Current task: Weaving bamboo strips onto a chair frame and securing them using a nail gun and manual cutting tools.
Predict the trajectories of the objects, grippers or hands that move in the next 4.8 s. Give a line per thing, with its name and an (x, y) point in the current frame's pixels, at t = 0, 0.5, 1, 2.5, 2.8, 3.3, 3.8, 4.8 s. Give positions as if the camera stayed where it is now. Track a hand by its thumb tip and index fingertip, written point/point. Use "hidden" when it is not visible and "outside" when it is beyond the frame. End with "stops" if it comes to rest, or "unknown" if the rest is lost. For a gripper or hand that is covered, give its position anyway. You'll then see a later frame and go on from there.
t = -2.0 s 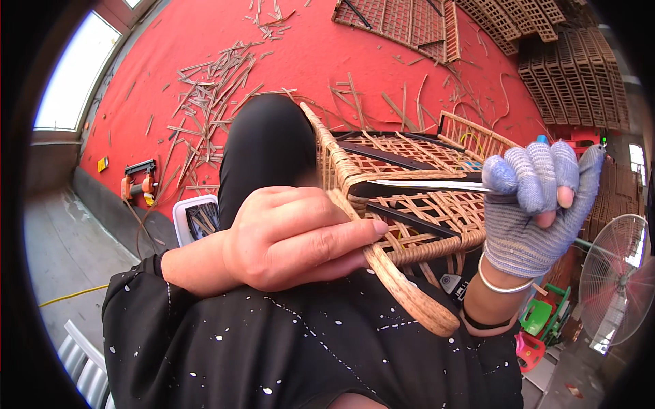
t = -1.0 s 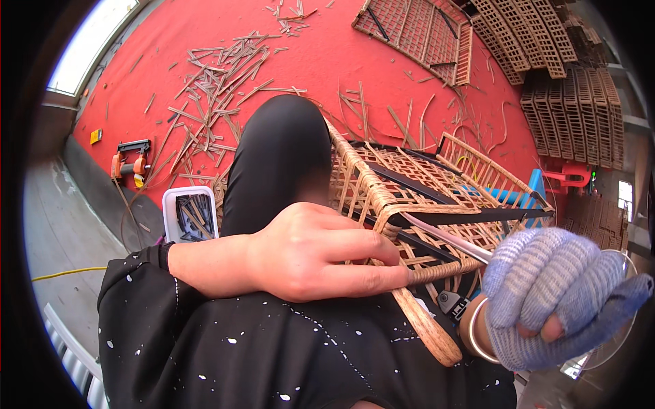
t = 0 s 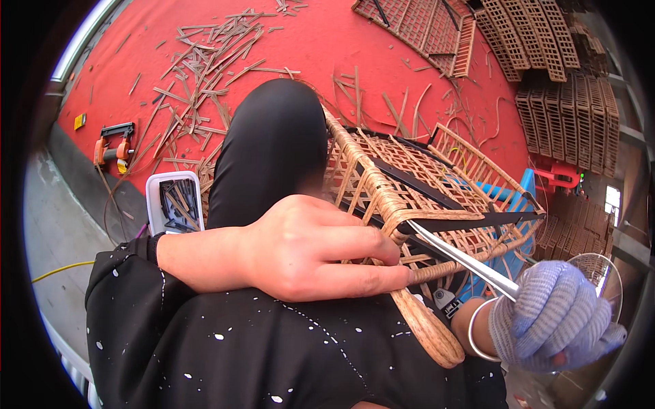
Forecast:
woven bamboo chair frame: (425, 194) (429, 198) (428, 195) (424, 195) (423, 197) (424, 189) (424, 194) (438, 210)
metal weaving blade tool: (491, 276) (501, 270) (494, 267) (476, 272) (483, 270) (484, 297) (492, 223) (496, 226)
long looped bamboo strip: (432, 332) (429, 340) (424, 338) (416, 345) (418, 344) (432, 309) (427, 325) (388, 370)
left hand: (376, 273)/(403, 272) (376, 282)/(404, 279) (376, 277)/(404, 277) (371, 279)/(399, 280) (371, 281)/(397, 280) (366, 261)/(391, 246) (369, 274)/(393, 262) (365, 289)/(392, 274)
right hand: (570, 366)/(549, 360) (615, 324)/(577, 335) (621, 297)/(560, 340) (583, 358)/(540, 365) (573, 362)/(550, 353) (558, 402)/(534, 396) (636, 182)/(592, 258) (625, 243)/(573, 288)

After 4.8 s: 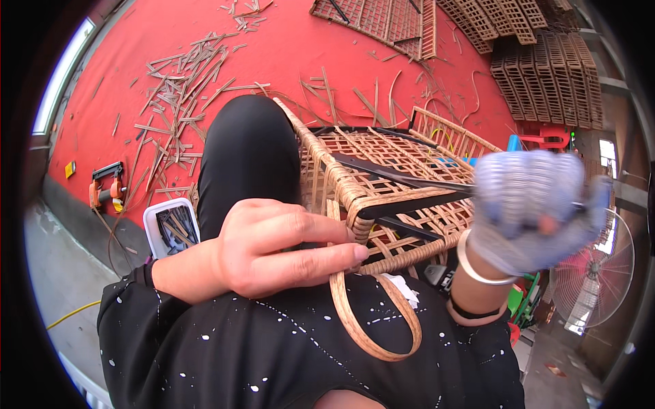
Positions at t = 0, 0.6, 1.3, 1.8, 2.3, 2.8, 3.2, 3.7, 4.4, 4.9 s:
woven bamboo chair frame: (394, 184) (384, 175) (384, 173) (391, 199) (481, 213) (477, 212) (481, 214) (390, 210) (395, 195) (385, 185)
metal weaving blade tool: (455, 187) (442, 168) (420, 213) (541, 191) hidden hidden hidden (438, 228) (433, 207) (531, 190)
long looped bamboo strip: (374, 350) (378, 348) (360, 370) (369, 382) (337, 318) (282, 262) (297, 258) (393, 373) (403, 360) (409, 347)
left hand: (339, 272)/(358, 253) (348, 269)/(367, 255) (348, 285)/(367, 279) (360, 299)/(387, 286) (310, 241)/(323, 223) (302, 199)/(320, 176) (304, 203)/(322, 186) (361, 299)/(393, 286) (360, 283)/(391, 268) (352, 239)/(383, 226)
right hand: (607, 175)/(558, 236) (560, 54)/(555, 151) (603, 234)/(514, 267) (583, 137)/(520, 227) (506, 96)/(446, 190) (490, 85)/(425, 170) (492, 88)/(427, 170) (566, 162)/(515, 229) (572, 142)/(520, 219) (565, 137)/(516, 213)

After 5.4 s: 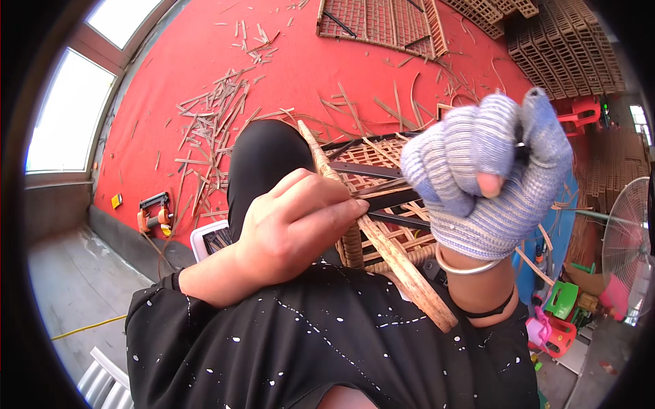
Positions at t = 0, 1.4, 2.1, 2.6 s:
woven bamboo chair frame: (379, 179) (377, 163) (379, 164) (383, 165)
metal weaving blade tool: (399, 184) (411, 233) (419, 229) (406, 244)
long looped bamboo strip: (425, 299) (434, 262) (441, 253) (428, 275)
left hand: (340, 216)/(360, 203) (354, 231)/(358, 178) (341, 225)/(360, 194) (341, 227)/(357, 191)
right hand: (550, 89)/(520, 186) (384, 215)/(373, 197) (386, 212)/(384, 200) (378, 214)/(376, 201)

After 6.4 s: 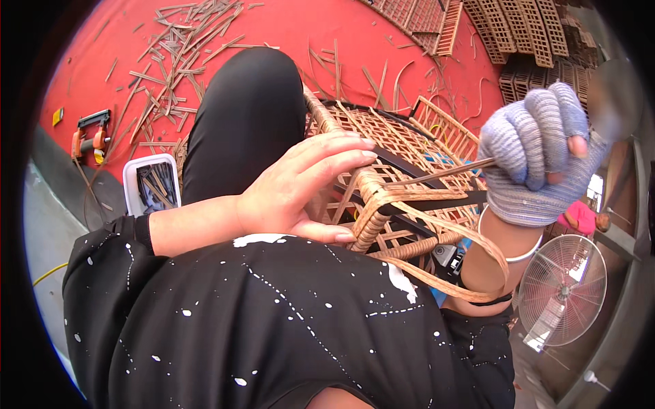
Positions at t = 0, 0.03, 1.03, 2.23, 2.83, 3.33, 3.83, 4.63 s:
woven bamboo chair frame: (409, 169) (410, 169) hidden (405, 155) (406, 158) (407, 161) (405, 166) (413, 160)
metal weaving blade tool: (466, 168) (471, 168) (446, 198) (445, 264) (429, 265) (421, 250) (540, 204) (534, 190)
long looped bamboo strip: (491, 251) (491, 251) (491, 251) (406, 199) (393, 201) (401, 274) (391, 202) (397, 199)
right hand: (620, 125)/(586, 161) (615, 116)/(587, 155) (627, 134)/(598, 211) (442, 247)/(432, 211) (425, 244)/(411, 207) (393, 246)/(408, 211) (428, 249)/(425, 210) (420, 228)/(433, 216)

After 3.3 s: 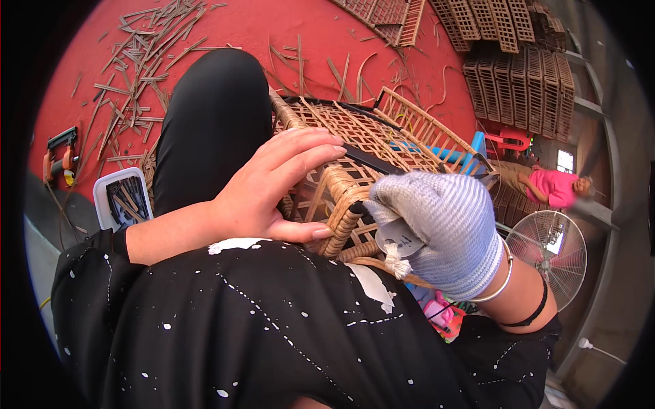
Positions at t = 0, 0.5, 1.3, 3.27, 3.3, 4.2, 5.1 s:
woven bamboo chair frame: (377, 153) (375, 159) (383, 152) (377, 163) (377, 164) (367, 163) (373, 162)
metal weaving blade tool: (399, 240) (513, 186) (507, 173) (437, 156) (435, 154) (386, 183) (432, 152)
long looped bamboo strip: (384, 266) (365, 196) (372, 193) (453, 200) stops
right hand: (371, 239)/(382, 203) (406, 238)/(400, 201) (396, 219)/(407, 206) (564, 34)/(564, 147) (557, 25)/(562, 139) (582, 115)/(519, 216) (533, 11)/(569, 94)

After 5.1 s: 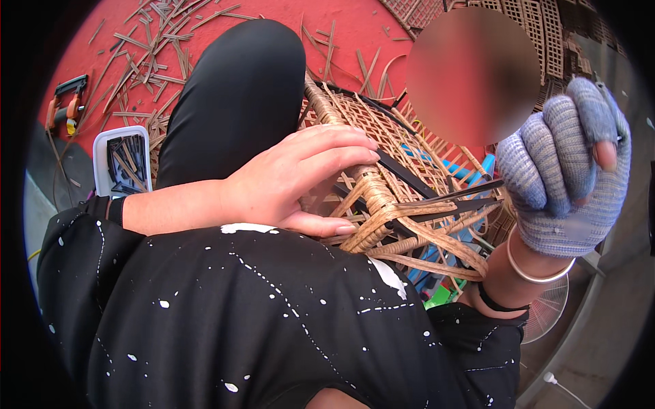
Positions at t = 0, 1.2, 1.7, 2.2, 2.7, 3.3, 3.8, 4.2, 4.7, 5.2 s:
woven bamboo chair frame: (404, 174) (411, 175) (410, 176) (408, 178) (407, 179) (471, 228) (464, 240) (460, 237) (458, 236) (453, 244)
metal weaving blade tool: (481, 188) (509, 256) (461, 257) (440, 272) (420, 259) (448, 274) (443, 286) (434, 293) stops
long looped bamboo strip: (466, 256) (466, 256) (455, 266) (446, 291) (423, 310) (408, 279) (392, 259) (361, 253) (350, 262) (364, 284)
right hand: (606, 94)/(610, 175) (595, 345)/(564, 352) (440, 238)/(438, 214) (416, 253)/(413, 222) (396, 251)/(403, 219) (442, 259)/(459, 248) (445, 274)/(449, 276) (439, 282)/(444, 286) (435, 287)/(437, 285) (430, 283)/(435, 282)

